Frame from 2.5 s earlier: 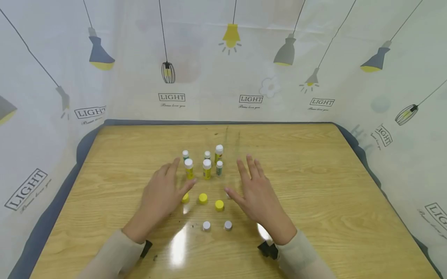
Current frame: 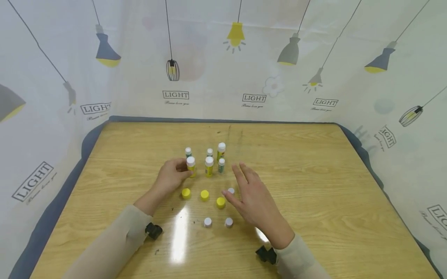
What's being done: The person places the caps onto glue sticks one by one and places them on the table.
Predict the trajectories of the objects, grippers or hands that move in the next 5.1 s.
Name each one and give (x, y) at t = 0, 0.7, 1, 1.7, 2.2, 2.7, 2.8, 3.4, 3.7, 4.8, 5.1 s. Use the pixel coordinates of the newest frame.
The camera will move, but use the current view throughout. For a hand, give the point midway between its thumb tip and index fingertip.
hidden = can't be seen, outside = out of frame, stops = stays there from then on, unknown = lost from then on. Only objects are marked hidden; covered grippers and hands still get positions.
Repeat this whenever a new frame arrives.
yellow glue stick: (191, 167) (187, 169) (189, 169) (192, 169) (191, 169) (192, 170) (192, 171) (197, 175) (198, 175) stops
yellow glue stick cap: (221, 202) (221, 202) (220, 201) (219, 201) (222, 197) (222, 185) (221, 183) (223, 174) (222, 173) (219, 176) (219, 176)
left hand: (194, 166) (191, 166) (194, 168) (196, 169) (195, 168) (197, 170) (197, 170) (199, 174) stops
right hand: (228, 176) (221, 188) (219, 196) (219, 199) (222, 195) (222, 183) (221, 181) (224, 173) (223, 172) (220, 174) (220, 174)

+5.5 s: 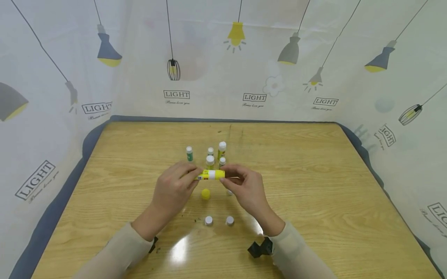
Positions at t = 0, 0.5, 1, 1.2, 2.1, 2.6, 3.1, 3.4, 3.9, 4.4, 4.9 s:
yellow glue stick: (202, 175) (202, 176) (203, 175) (204, 175) (206, 176) (206, 176) (207, 177) (209, 177) (209, 176) (209, 176) (212, 173)
left hand: (203, 171) (204, 172) (204, 172) (204, 172) (206, 173) (207, 174) (208, 174) (209, 174) (208, 173) (209, 172) (213, 171)

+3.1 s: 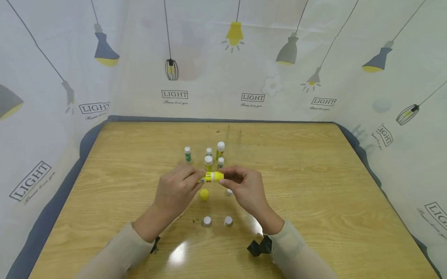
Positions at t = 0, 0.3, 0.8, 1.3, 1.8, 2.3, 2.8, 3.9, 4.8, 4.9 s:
yellow glue stick: (205, 177) (207, 178) (207, 176) (207, 177) (210, 174) (218, 168) (238, 156) (275, 150) (290, 152) (290, 152)
yellow glue stick cap: (219, 177) (220, 177) (218, 175) (218, 176) (222, 172) (236, 167) (255, 155) (284, 143) (297, 143) (297, 143)
left hand: (206, 175) (207, 175) (207, 174) (207, 173) (211, 172) (206, 168) (203, 165) (208, 164) (211, 163) (211, 164)
right hand: (220, 175) (220, 175) (218, 173) (219, 173) (221, 171) (233, 165) (252, 154) (278, 142) (292, 142) (293, 142)

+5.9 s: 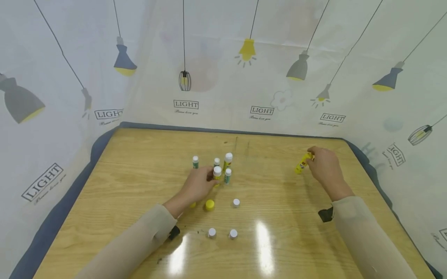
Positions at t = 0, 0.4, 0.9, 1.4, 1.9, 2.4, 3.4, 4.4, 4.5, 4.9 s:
yellow glue stick: (217, 176) (217, 177) (217, 178) (217, 177) (217, 176) (216, 173) (214, 172) (208, 172) stops
left hand: (220, 177) (221, 177) (221, 177) (220, 177) (220, 177) (219, 172) (217, 172) (213, 171) stops
right hand: (304, 155) (307, 155) (304, 157) (290, 157) (273, 163) (264, 167) (238, 180) (219, 191) (217, 192) (212, 199)

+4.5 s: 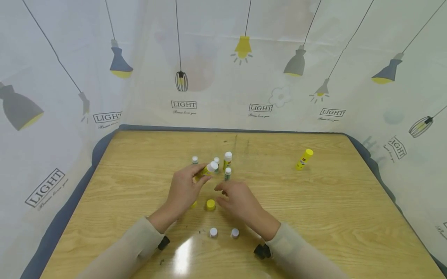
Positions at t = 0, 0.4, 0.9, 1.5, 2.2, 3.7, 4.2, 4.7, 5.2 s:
yellow glue stick cap: (210, 205) (210, 204) (210, 206) (213, 206) (216, 202) (221, 183) (221, 181) (222, 178) (223, 177)
right hand: (217, 192) (212, 199) (209, 204) (212, 204) (214, 201) (221, 182) (223, 178) stops

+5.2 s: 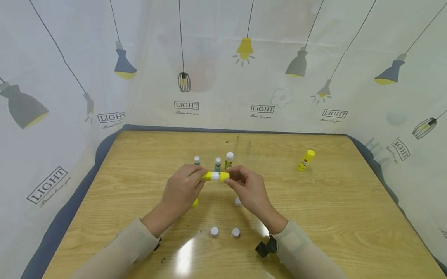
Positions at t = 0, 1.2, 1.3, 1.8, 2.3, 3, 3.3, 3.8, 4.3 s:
left hand: (207, 174) (209, 174) (209, 175) (210, 175) (210, 176) (212, 176) (213, 176) (214, 177) (216, 177)

